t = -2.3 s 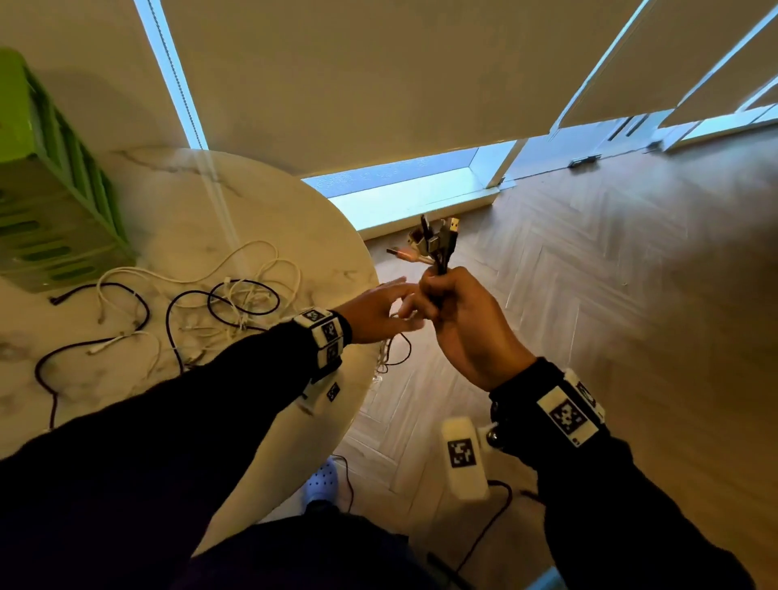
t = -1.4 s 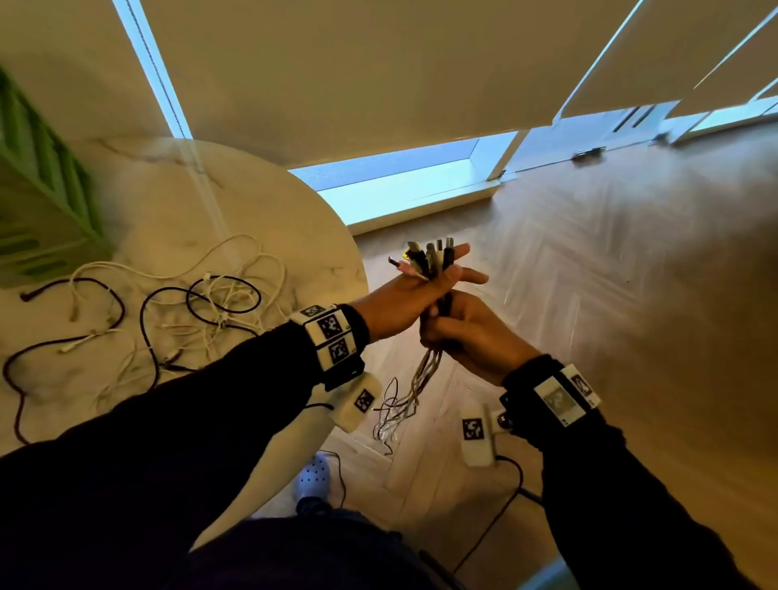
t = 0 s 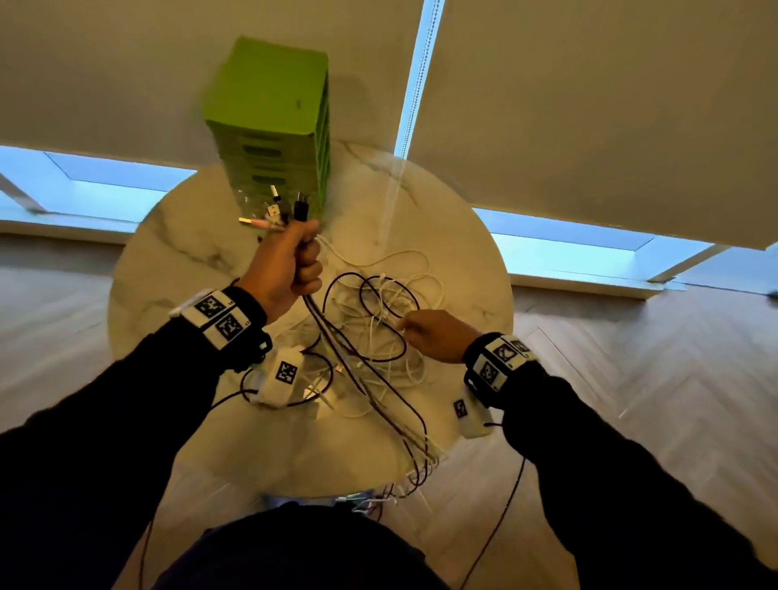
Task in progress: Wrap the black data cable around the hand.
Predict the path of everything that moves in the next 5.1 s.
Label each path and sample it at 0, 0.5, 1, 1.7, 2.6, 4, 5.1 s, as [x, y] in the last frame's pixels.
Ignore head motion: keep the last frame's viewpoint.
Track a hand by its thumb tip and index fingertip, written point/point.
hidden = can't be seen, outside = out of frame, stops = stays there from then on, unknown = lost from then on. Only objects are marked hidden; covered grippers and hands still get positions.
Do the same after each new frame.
bundle of black and white data cables: [301, 262] [312, 277] [322, 276] [329, 275] [313, 277] [263, 242] [249, 231]
white data cable: hidden hidden [370, 318] [367, 312] [338, 279] [322, 297] [328, 294]
left hand: [314, 227]/[297, 244] [332, 257]/[314, 272] [342, 257]/[324, 275] [350, 257]/[350, 276] [327, 251]/[355, 270] [249, 205]/[264, 223] [261, 208]/[278, 226]
right hand: [409, 332]/[398, 331] [392, 287]/[391, 281] [381, 324]/[378, 318] [356, 284]/[367, 270] [329, 278]/[338, 264] [348, 321]/[357, 354] [348, 337]/[368, 354]

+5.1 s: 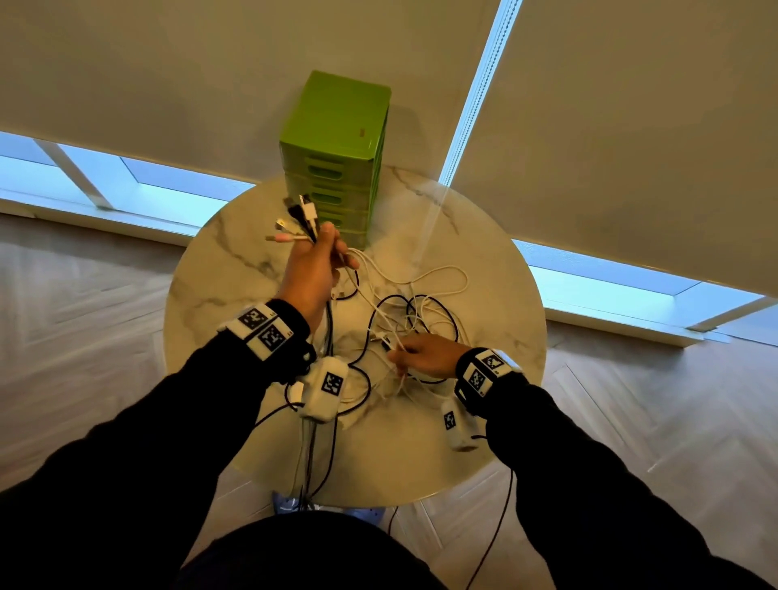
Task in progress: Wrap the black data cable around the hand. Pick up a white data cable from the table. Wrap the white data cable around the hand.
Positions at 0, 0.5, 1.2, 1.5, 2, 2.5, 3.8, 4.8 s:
bundle of black and white data cables: [314, 243] [300, 237] [325, 254] [275, 236] [370, 265] [502, 313] [577, 380] [557, 381]
white data cable: [374, 309] [390, 273] [385, 299] [353, 310] [399, 290] [525, 392] [552, 428] [557, 442]
left hand: [326, 224]/[340, 242] [317, 213]/[322, 235] [349, 243]/[349, 268] [299, 217]/[297, 244] [397, 253]/[392, 278] [515, 299]/[532, 306] [596, 377]/[606, 389] [579, 371]/[581, 394]
right hand: [387, 352]/[403, 370] [421, 275]/[416, 291] [394, 335]/[397, 336] [411, 327]/[417, 338] [406, 295]/[402, 280] [549, 440]/[540, 449] [529, 466]/[568, 404] [564, 476]/[579, 417]

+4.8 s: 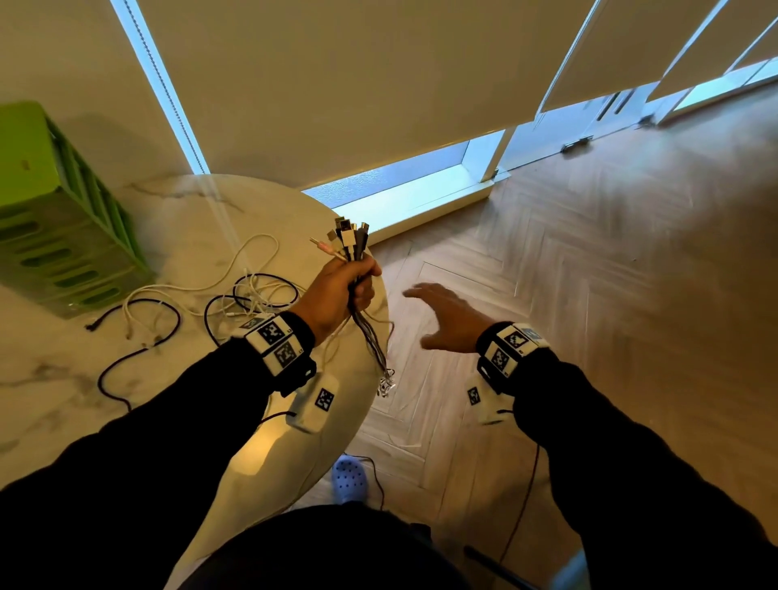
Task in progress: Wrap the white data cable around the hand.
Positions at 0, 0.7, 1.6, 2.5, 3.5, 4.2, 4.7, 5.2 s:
bundle of black and white data cables: [355, 280] [360, 266] [340, 260] [371, 272] [171, 258] [101, 350] [147, 347] [153, 354]
white data cable: [384, 324] [383, 304] [391, 290] hidden hidden hidden hidden hidden
left hand: [366, 260]/[375, 277] [362, 235]/[375, 247] [341, 230]/[356, 248] [385, 238]/[375, 261] [166, 201]/[151, 227] [107, 311]/[87, 336] [156, 316]/[146, 339] [165, 326]/[153, 354]
right hand: [418, 343]/[405, 294] [391, 334]/[400, 339] [407, 255]/[411, 288] [356, 342]/[375, 348] [297, 338]/[307, 339] [256, 296]/[273, 300] [231, 321]/[235, 308] [236, 304]/[240, 304]

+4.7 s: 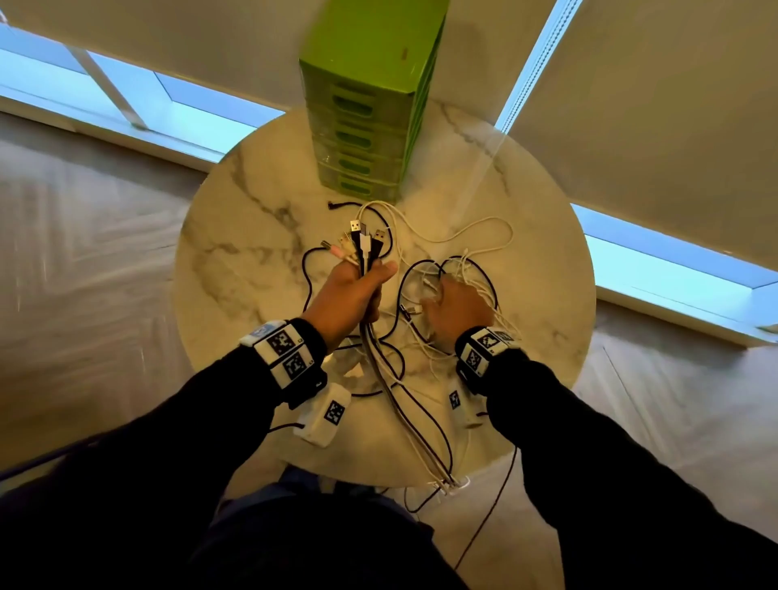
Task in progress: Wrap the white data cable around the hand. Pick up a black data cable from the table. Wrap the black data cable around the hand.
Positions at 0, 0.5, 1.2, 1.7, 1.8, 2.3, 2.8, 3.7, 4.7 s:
bundle of black and white data cables: [366, 286] [365, 293] [370, 287] [367, 283] [365, 281] [288, 208] [328, 224] [304, 199] [263, 161]
white data cable: [428, 292] [437, 289] [421, 303] [429, 306] [428, 307] [381, 314] [396, 250] [389, 272] [402, 284]
left hand: [391, 264]/[372, 281] [389, 276]/[366, 295] [393, 264]/[384, 296] [396, 252]/[395, 297] [385, 248]/[388, 298] [265, 152]/[303, 190] [340, 189]/[348, 223] [314, 159]/[321, 188] [277, 118]/[298, 143]
right hand: [427, 296]/[437, 284] [444, 286]/[446, 290] [402, 303]/[400, 326] [391, 290]/[385, 298] [385, 295]/[381, 306] [425, 333]/[426, 353] [428, 229]/[427, 251] [417, 288]/[404, 283] [445, 290]/[444, 295]

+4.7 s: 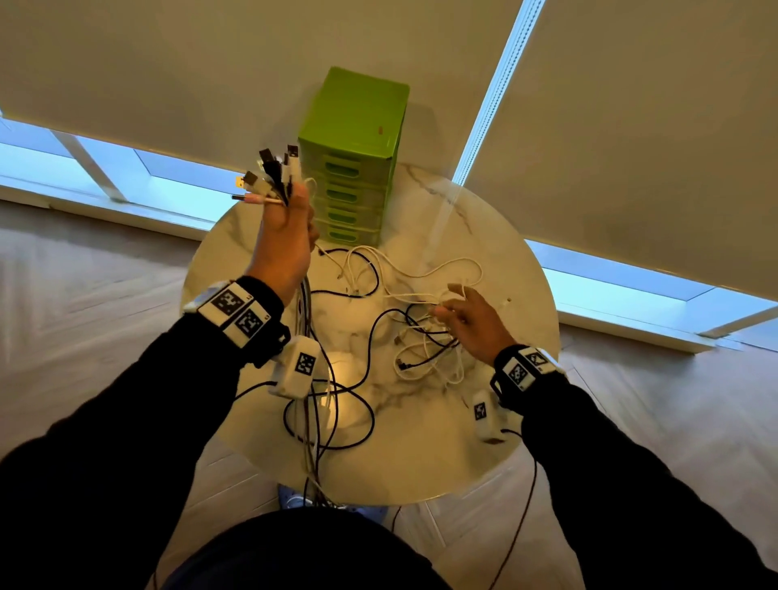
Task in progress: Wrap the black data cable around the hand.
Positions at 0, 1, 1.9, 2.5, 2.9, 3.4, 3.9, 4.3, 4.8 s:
bundle of black and white data cables: [289, 213] [336, 256] [351, 260] [295, 229] [322, 233] [470, 251] [586, 353] [602, 338] [607, 375]
white data cable: [411, 297] [386, 269] [393, 269] [380, 291] [390, 279] [560, 259] [578, 422] [671, 415] [591, 439]
left hand: [302, 181]/[316, 198] [363, 241]/[358, 251] [390, 238]/[387, 256] [309, 220]/[311, 231] [341, 217]/[341, 239] [497, 234]/[489, 260] [609, 343]/[603, 360] [634, 326]/[638, 343] [651, 355]/[630, 378]
right hand: [436, 312]/[434, 317] [395, 352]/[382, 329] [391, 268]/[393, 289] [418, 320]/[425, 336] [411, 297]/[419, 278] [583, 275]/[563, 275] [558, 458]/[574, 391] [668, 428]/[641, 441] [538, 421]/[554, 370]

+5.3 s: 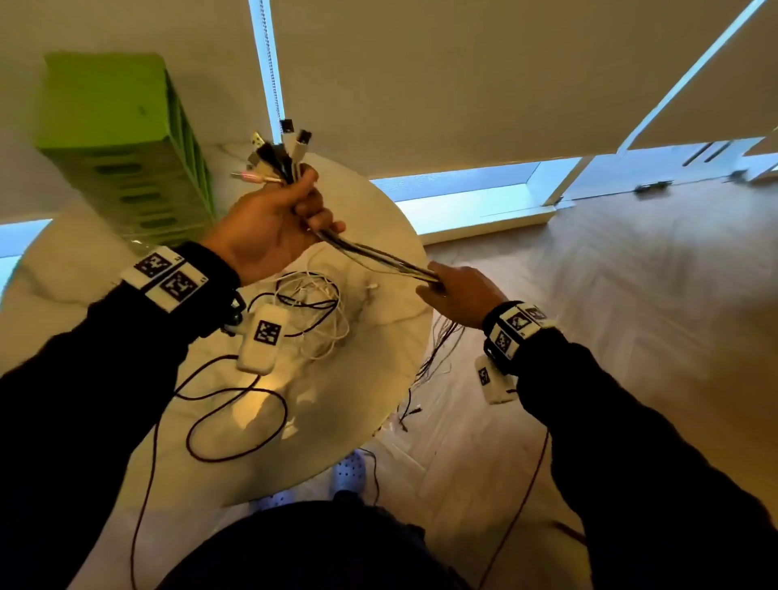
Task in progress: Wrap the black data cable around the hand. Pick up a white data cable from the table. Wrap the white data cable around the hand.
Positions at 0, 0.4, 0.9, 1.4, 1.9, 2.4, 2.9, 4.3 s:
bundle of black and white data cables: [310, 219] [226, 239] [182, 274] [193, 275] [188, 292] [197, 283] [160, 284] [159, 270]
white data cable: [328, 322] [328, 322] [328, 322] [328, 322] [280, 275] [248, 275] [238, 289] [211, 254]
black data cable: [310, 298] [310, 298] [310, 298] [310, 298] [223, 257] [237, 272] [204, 293] [204, 293]
left hand: [315, 175]/[314, 188] [218, 190]/[221, 201] [188, 242]/[179, 266] [199, 245]/[189, 266] [197, 266]/[187, 283] [209, 252]/[211, 276] [170, 248]/[173, 269] [162, 242]/[174, 259]
right hand: [419, 290]/[434, 289] [313, 391]/[316, 344] [307, 297]/[316, 308] [290, 308]/[280, 302] [283, 269]/[283, 262] [229, 262]/[236, 258] [231, 264]/[236, 283] [212, 242]/[228, 261]

